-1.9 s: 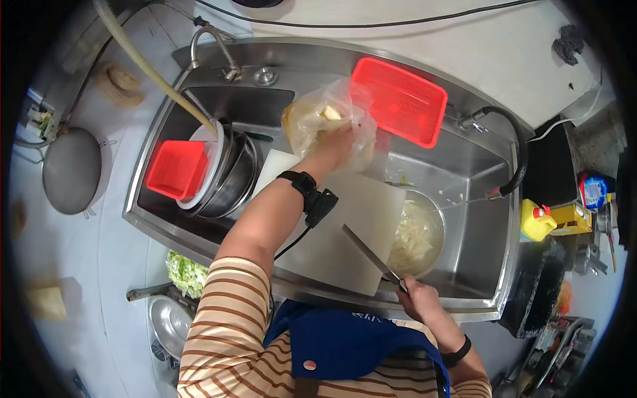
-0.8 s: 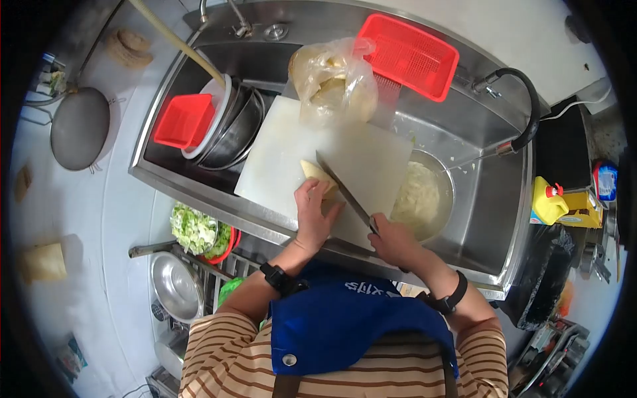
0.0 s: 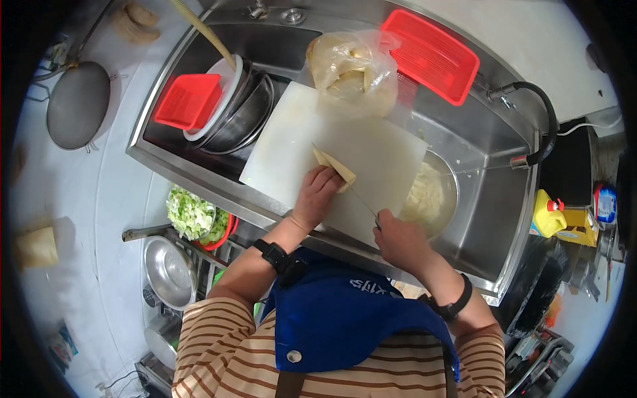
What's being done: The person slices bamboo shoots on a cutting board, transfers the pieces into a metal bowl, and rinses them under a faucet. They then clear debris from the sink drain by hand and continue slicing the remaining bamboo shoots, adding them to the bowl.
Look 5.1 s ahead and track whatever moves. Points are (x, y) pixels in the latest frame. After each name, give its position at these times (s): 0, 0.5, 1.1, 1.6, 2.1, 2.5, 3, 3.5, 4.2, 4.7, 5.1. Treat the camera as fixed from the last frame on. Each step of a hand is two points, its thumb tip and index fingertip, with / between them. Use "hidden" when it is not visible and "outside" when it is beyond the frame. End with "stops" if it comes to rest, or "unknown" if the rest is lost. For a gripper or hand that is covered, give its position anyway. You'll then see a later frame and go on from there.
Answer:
kitchen cleaver: (356, 195) (391, 190) (374, 199) (363, 190) (366, 194) (362, 191) (361, 189) (366, 191) (348, 213) (404, 205) (397, 198)
long bamboo shoot piece: (329, 169) (343, 170) (345, 175) (346, 178) (350, 176) (352, 172) (357, 173) (359, 175) (361, 178) hidden hidden
long bamboo shoot half: hidden (372, 136) (372, 139) (372, 139) (372, 139) (372, 139) (372, 139) (372, 139) (376, 142) (374, 123) (355, 187)
left hand: (334, 189)/(342, 176) (350, 188)/(356, 166) (349, 197)/(358, 184) (351, 197)/(358, 182) (351, 199)/(357, 186) (349, 200)/(356, 188) (347, 200)/(354, 188) (343, 201)/(352, 189) (362, 143)/(376, 134) (371, 135)/(382, 125) (348, 202)/(361, 192)
right hand: (377, 231)/(385, 224) (400, 232)/(410, 225) (395, 239)/(402, 233) (388, 227)/(396, 222) (385, 224)/(393, 217) (381, 225)/(390, 218) (379, 227)/(389, 220) (382, 232)/(392, 226) (360, 245)/(370, 239) (397, 244)/(406, 242) (405, 243)/(416, 238)

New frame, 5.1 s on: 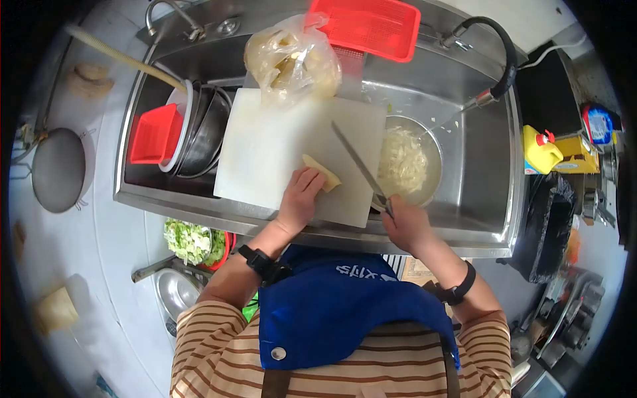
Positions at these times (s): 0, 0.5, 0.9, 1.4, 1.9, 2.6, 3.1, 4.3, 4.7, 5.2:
kitchen cleaver: (364, 171) (333, 178) (334, 179) (335, 176) (338, 189) (326, 199) (416, 179) (404, 183) (379, 179) (377, 178)
long bamboo shoot half: (321, 172) (322, 170) (325, 168) (326, 167) (327, 167) (333, 167) (412, 163) hidden hidden hidden
left hand: (316, 189)/(325, 176) (323, 191)/(331, 177) (324, 193)/(329, 179) (319, 194)/(325, 181) (319, 194)/(323, 181) (305, 194)/(306, 187) (355, 184)/(363, 167) (326, 84)/(320, 71) (300, 68)/(307, 62) (315, 71)/(312, 69)
right hand: (385, 215)/(396, 207) (367, 212)/(371, 206) (361, 213)/(367, 205) (360, 214)/(368, 206) (362, 222)/(370, 213) (352, 231)/(362, 221) (422, 215)/(429, 208) (421, 226)/(425, 215) (399, 224)/(406, 210) (395, 223)/(402, 210)

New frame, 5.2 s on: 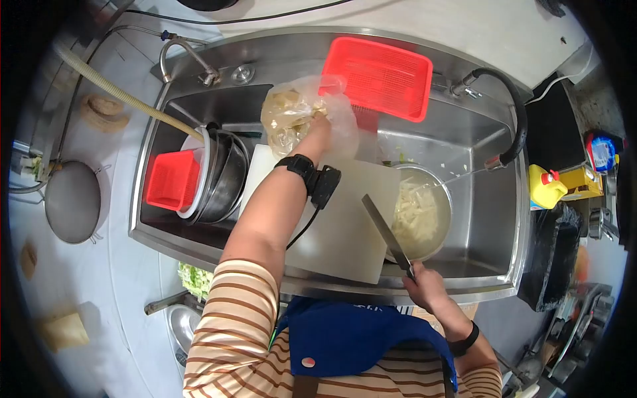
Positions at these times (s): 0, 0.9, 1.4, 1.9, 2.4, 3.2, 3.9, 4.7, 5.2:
kitchen cleaver: (389, 239) (363, 239) (348, 258) (364, 232) (351, 243) (350, 245) (342, 237) (340, 241) (342, 245)
short bamboo shoot piece: hidden (320, 238) (315, 244) (318, 237) (324, 234) (320, 233) (322, 233) (321, 232) (326, 225)
left hand: (329, 125)/(325, 121) (323, 249)/(329, 237) (321, 254)/(324, 242) (332, 242)/(333, 233) (331, 245)/(335, 232) (329, 245)/(331, 232) (322, 246)/(326, 235) stops
right hand: (406, 280)/(412, 267) (385, 274)/(391, 261) (379, 286)/(386, 276) (384, 266)/(391, 257) (390, 272)/(390, 265) (376, 268)/(381, 260) (372, 265)/(376, 258) (367, 267)/(374, 260) (372, 275)/(381, 267)

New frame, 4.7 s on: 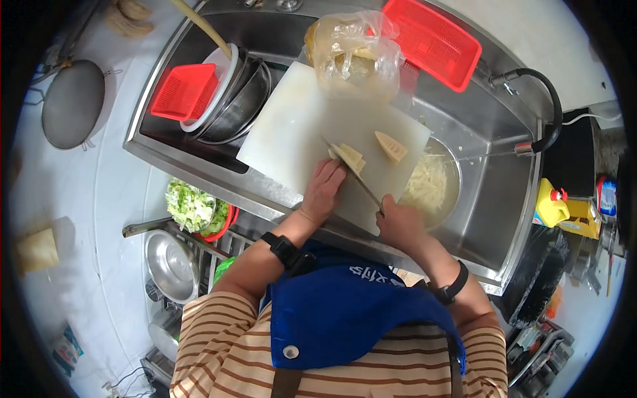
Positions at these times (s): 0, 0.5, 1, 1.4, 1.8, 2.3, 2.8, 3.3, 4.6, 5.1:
kitchen cleaver: (358, 180) (361, 184) (419, 176) (431, 193) (348, 169) (428, 196) (375, 186) (364, 171) (359, 178) (358, 180)
short bamboo shoot piece: (348, 159) (355, 154) (381, 165) (381, 165) (383, 160) (455, 192) hidden hidden hidden hidden
short bamboo shoot half: (391, 147) (391, 147) (391, 147) (390, 126) (303, 129) (353, 161) stops
left hand: (338, 180)/(346, 169) (337, 180)/(346, 168) (367, 153)/(377, 141) (382, 140)/(389, 129) (305, 143)/(307, 124) (354, 177)/(371, 170) (346, 181)/(357, 169) (349, 182)/(357, 167) (342, 181)/(350, 168) (338, 182)/(347, 169)
right hand: (381, 215)/(389, 210) (385, 224)/(396, 217) (420, 221)/(428, 218) (428, 237)/(437, 234) (353, 211)/(357, 204) (419, 232)/(427, 230) (391, 223)/(399, 217) (393, 211)/(397, 205) (382, 215)/(391, 209) (377, 218)/(388, 213)

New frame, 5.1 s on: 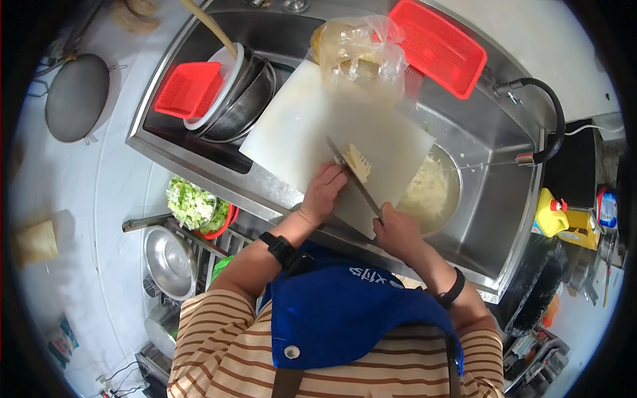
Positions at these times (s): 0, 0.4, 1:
short bamboo shoot half: (356, 163) (362, 164) (374, 160)
left hand: (339, 186)/(348, 173) (339, 186)/(348, 175) (329, 168)/(330, 161)

